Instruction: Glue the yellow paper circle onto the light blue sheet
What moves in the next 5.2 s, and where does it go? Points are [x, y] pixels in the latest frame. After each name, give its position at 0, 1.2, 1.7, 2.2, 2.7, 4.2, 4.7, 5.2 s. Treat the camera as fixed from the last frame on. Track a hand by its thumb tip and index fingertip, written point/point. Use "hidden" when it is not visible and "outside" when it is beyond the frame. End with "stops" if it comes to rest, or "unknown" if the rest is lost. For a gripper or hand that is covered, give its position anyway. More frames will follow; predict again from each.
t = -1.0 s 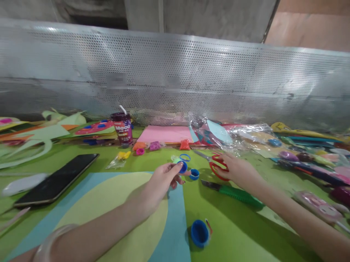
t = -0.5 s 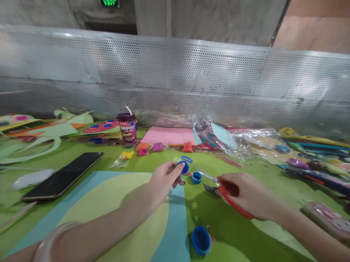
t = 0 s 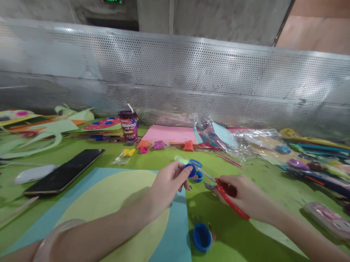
red-handled scissors: [221, 189] [226, 195] [227, 196] [232, 197] [231, 198] [254, 181] [320, 183] [275, 169]
small blue bottle cap: [190, 170] [189, 173] [188, 173] [190, 178] [191, 180] [184, 167] [175, 161] [185, 168]
thin blue plastic ring: [196, 163] [199, 164] [198, 163] [201, 169] [201, 171] [239, 131] hidden hidden
left hand: [192, 166]/[191, 174] [190, 170]/[195, 171] [190, 171]/[196, 172] [190, 175]/[195, 179] [190, 175]/[195, 178] [188, 167]/[186, 168] [178, 160]/[179, 161] [187, 166]/[187, 168]
right hand: [217, 189]/[224, 199] [216, 201]/[231, 206] [219, 200]/[235, 211] [225, 203]/[241, 213] [226, 207]/[240, 216] [240, 179]/[245, 201] [337, 187]/[285, 191] [259, 175]/[252, 173]

